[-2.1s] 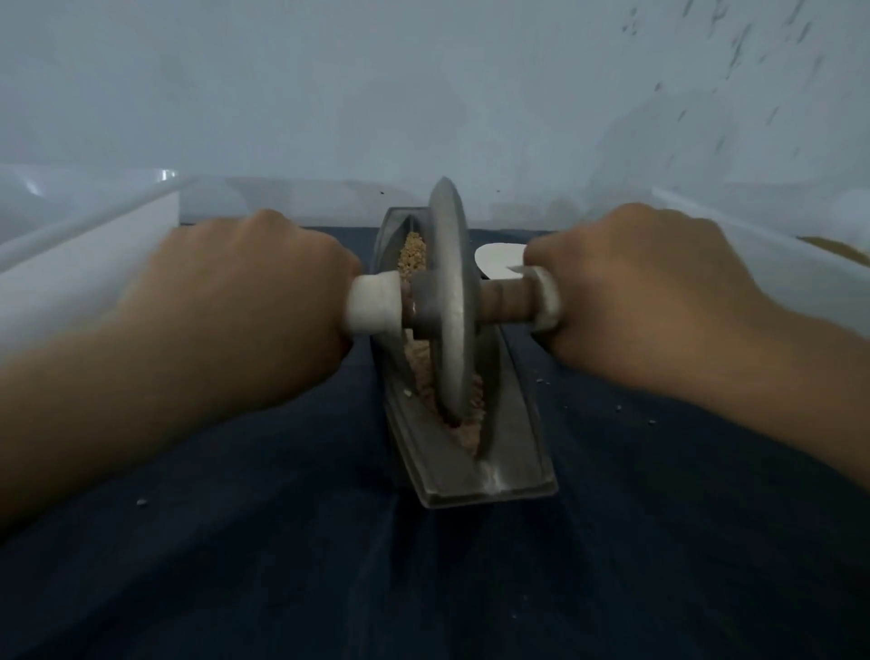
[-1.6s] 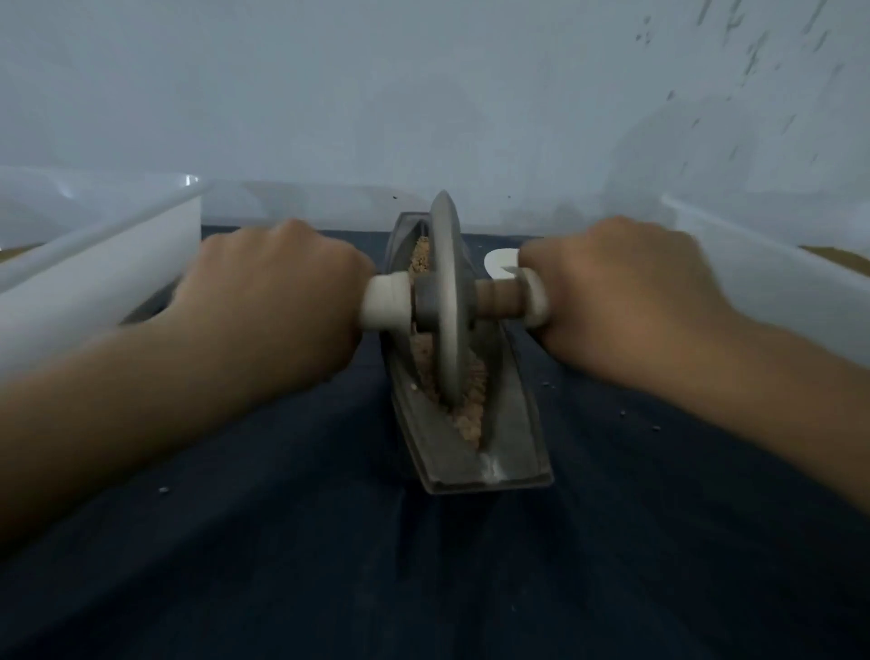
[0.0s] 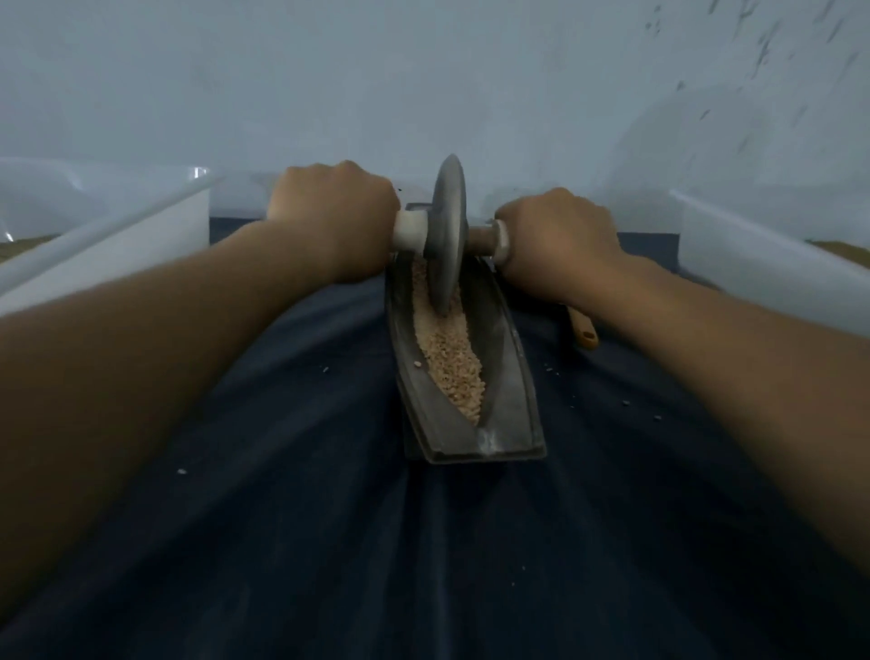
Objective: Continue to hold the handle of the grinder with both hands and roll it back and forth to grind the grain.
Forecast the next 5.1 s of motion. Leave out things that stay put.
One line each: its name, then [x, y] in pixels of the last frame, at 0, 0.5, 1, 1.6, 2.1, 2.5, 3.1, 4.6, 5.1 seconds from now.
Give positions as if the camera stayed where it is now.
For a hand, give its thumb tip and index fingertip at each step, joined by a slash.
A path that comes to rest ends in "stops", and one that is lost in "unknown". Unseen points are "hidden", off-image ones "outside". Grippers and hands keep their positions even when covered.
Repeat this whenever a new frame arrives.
metal grinding wheel with white handles: [447, 235] [448, 229] [440, 240] [436, 248] [444, 273] [462, 288] [457, 288] [460, 228] [439, 235]
left hand: [373, 236]/[371, 226] [372, 225]/[372, 219] [368, 258]/[364, 247] [362, 262]/[360, 253] [360, 294]/[351, 283] [352, 298]/[352, 287] [344, 309]/[344, 297] [371, 219]/[375, 213] [364, 244]/[362, 234]
right hand: [497, 253]/[510, 251] [497, 252]/[504, 246] [512, 258]/[510, 251] [508, 258]/[511, 254] [518, 270]/[533, 264] [545, 313]/[562, 305] [540, 307]/[550, 290] [495, 249]/[497, 240] [502, 235]/[503, 230]

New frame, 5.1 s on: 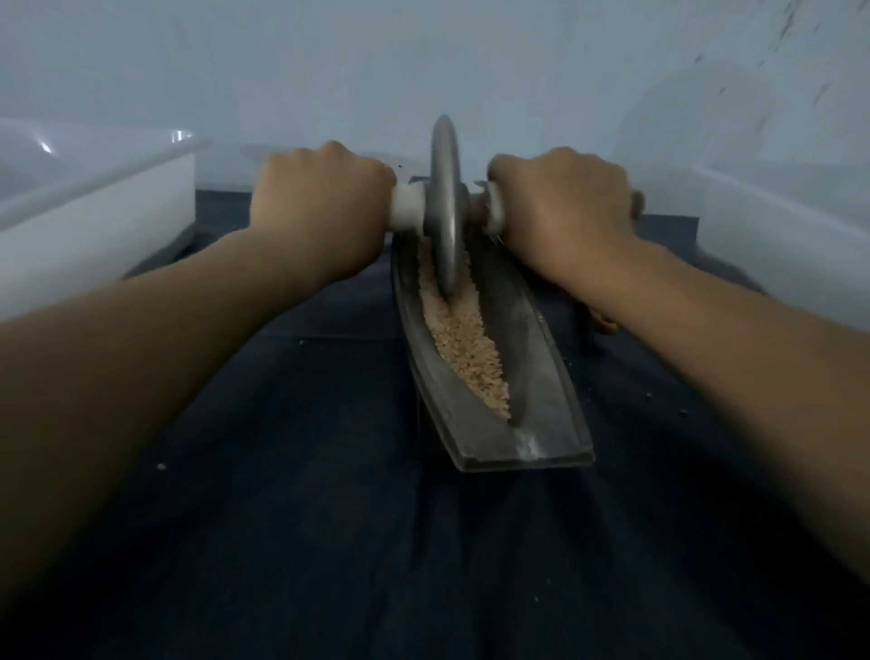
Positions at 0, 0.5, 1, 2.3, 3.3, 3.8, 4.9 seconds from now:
metal grinding wheel with white handles: [446, 207] [464, 257] [489, 269] [461, 241] [464, 277] [475, 271] [457, 238]
left hand: [363, 216]/[361, 206] [344, 277]/[347, 266] [350, 289]/[345, 270] [359, 239]/[363, 236] [355, 285]/[357, 272] [358, 277]/[360, 264] [369, 240]/[369, 230]
right hand: [514, 208]/[516, 203] [551, 260]/[550, 240] [581, 277]/[586, 252] [549, 257]/[550, 242] [590, 282]/[591, 260] [577, 276]/[586, 272] [557, 247]/[557, 242]

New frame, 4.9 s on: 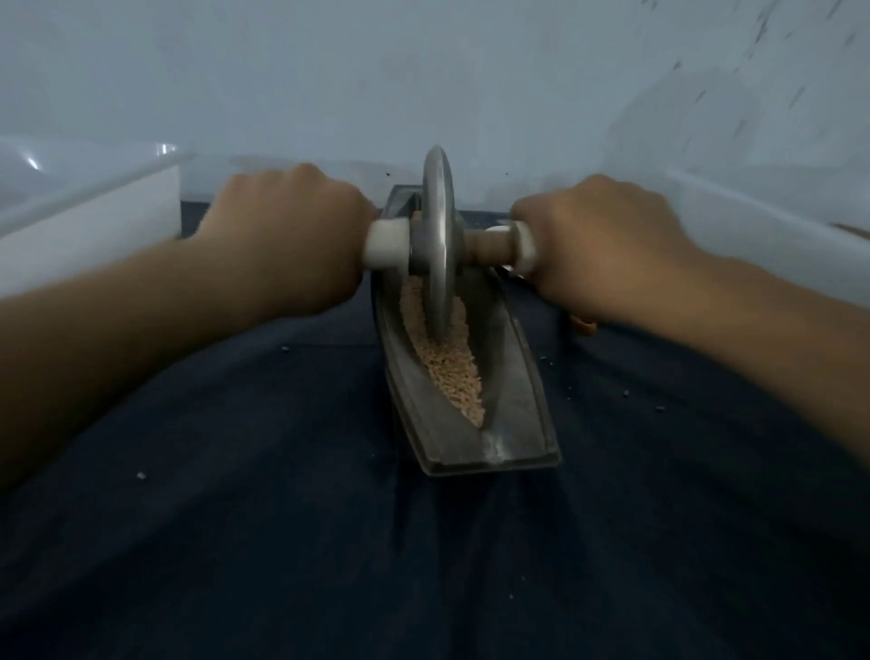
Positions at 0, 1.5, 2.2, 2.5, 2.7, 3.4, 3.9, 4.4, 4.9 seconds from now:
metal grinding wheel with white handles: [438, 245] [429, 230] [444, 221] [470, 288] [429, 219] [442, 222] [424, 219] [432, 220] [434, 253]
left hand: [351, 248]/[351, 239] [361, 244]/[357, 234] [363, 208]/[363, 202] [322, 289]/[331, 274] [356, 220]/[356, 211] [356, 222]/[349, 208] [351, 236]/[350, 229] [346, 234]/[345, 226] [347, 252]/[343, 247]
right hand: [535, 252]/[535, 246] [511, 226]/[503, 217] [499, 234]/[505, 229] [568, 309]/[578, 281] [509, 227]/[508, 218] [509, 236]/[512, 228] [512, 221]/[505, 208] [509, 236]/[510, 225] [514, 252]/[517, 235]

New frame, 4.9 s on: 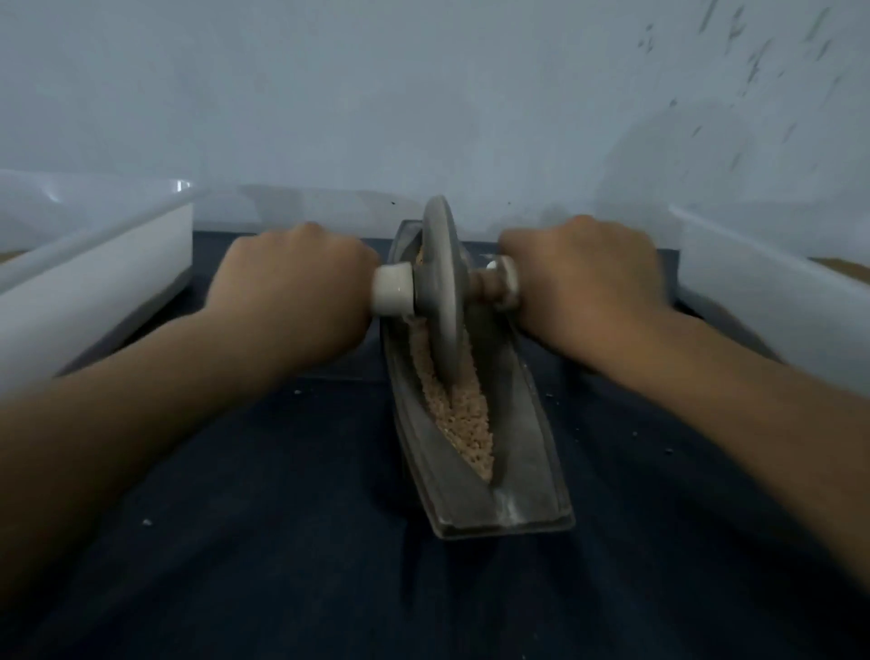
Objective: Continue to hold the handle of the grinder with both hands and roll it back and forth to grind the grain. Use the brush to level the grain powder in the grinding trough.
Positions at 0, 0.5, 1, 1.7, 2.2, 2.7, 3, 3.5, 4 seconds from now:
metal grinding wheel with white handles: [442, 288] [426, 267] [328, 188] [211, 176] [227, 177] [216, 176] [230, 177] [234, 176] [248, 178]
orange-handled brush: [602, 348] [602, 348] [602, 348] [598, 206] [491, 135] [464, 200] [481, 209] [498, 182] [470, 237]
left hand: [356, 287]/[352, 282] [350, 280]/[345, 288] [308, 264]/[294, 261] [264, 254]/[256, 271] [272, 250]/[260, 266] [269, 250]/[256, 262] [276, 248]/[263, 264] [278, 251]/[266, 263] [287, 253]/[271, 263]
right hand: [521, 288]/[523, 271] [501, 260]/[495, 247] [564, 191]/[594, 134] [590, 214]/[601, 213] [485, 145]/[479, 153] [434, 218]/[434, 216] [433, 217]/[441, 242] [457, 150]/[478, 214] [451, 166]/[461, 241]

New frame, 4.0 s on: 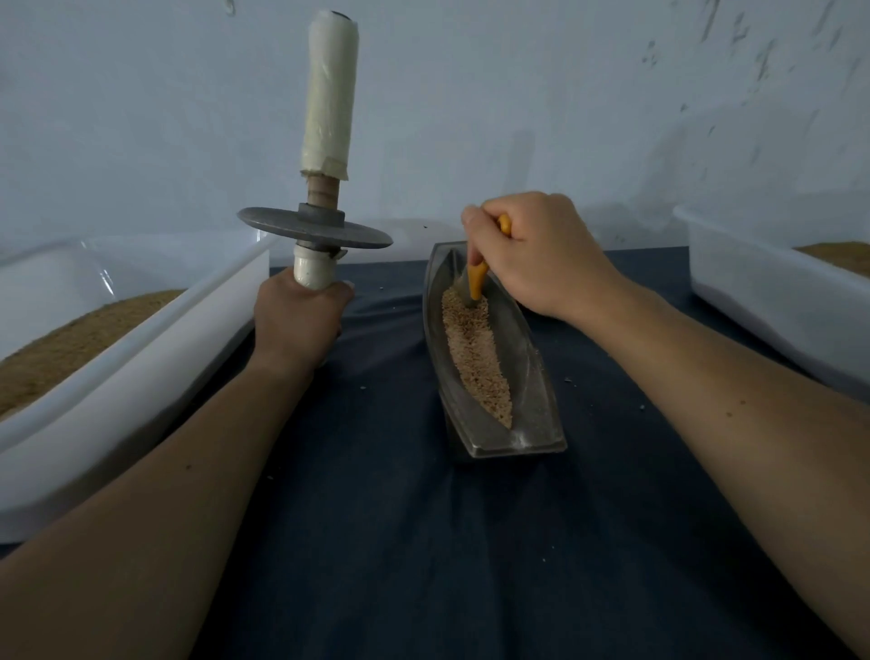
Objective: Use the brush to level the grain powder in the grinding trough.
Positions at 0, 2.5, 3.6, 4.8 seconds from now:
orange-handled brush: [480, 264] [473, 300] [461, 284] [484, 223]
right hand: [469, 205]/[482, 261] [434, 259]/[451, 280] [439, 234]/[456, 261] [488, 151]/[484, 187]

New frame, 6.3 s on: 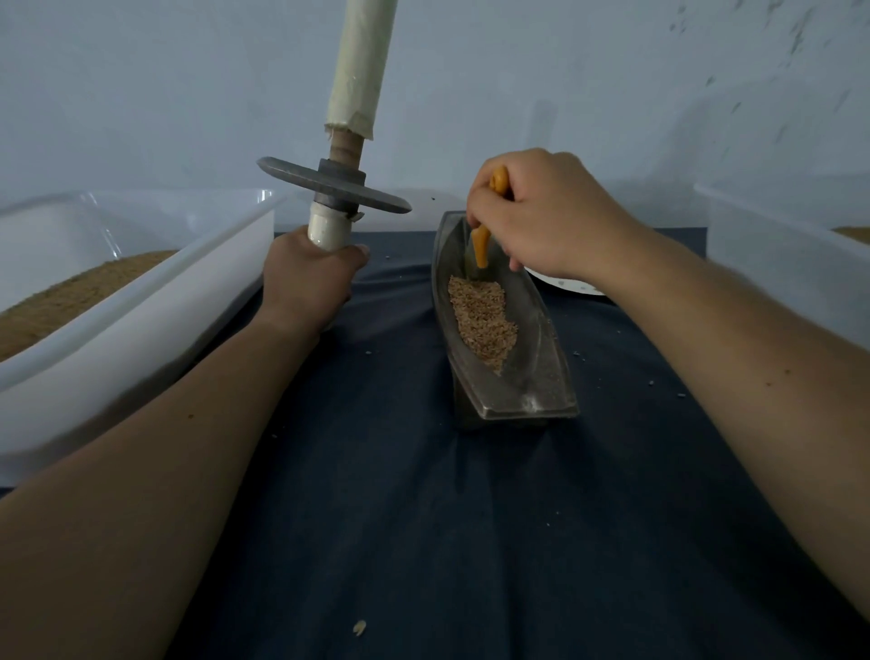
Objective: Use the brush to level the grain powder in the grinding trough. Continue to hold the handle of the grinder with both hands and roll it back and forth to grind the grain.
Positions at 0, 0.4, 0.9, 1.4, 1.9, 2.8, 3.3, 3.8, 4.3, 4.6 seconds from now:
metal grinding wheel with white handles: [334, 185] [336, 185] [333, 184] [338, 187] [338, 185] [343, 189] [370, 205] [502, 271] [480, 252] [490, 269]
orange-handled brush: [483, 231] [485, 216] [517, 192] [496, 218] [499, 214] [602, 239] [597, 291] [604, 301] [613, 313] hidden
left hand: [364, 245]/[348, 250] [364, 244]/[348, 249] [361, 245]/[346, 251] [364, 246]/[349, 253] [363, 246]/[347, 252] [367, 248]/[350, 254] [375, 262]/[362, 251] [421, 288]/[425, 274] [421, 264]/[421, 256] [424, 272]/[427, 266]
right hand: [477, 195]/[475, 226] [488, 179]/[484, 212] [491, 108]/[495, 168] [487, 142]/[489, 194] [489, 133]/[490, 189] [621, 241]/[596, 231] [616, 325]/[579, 276] [589, 284]/[569, 255] [531, 261]/[537, 252] [555, 282]/[562, 273]

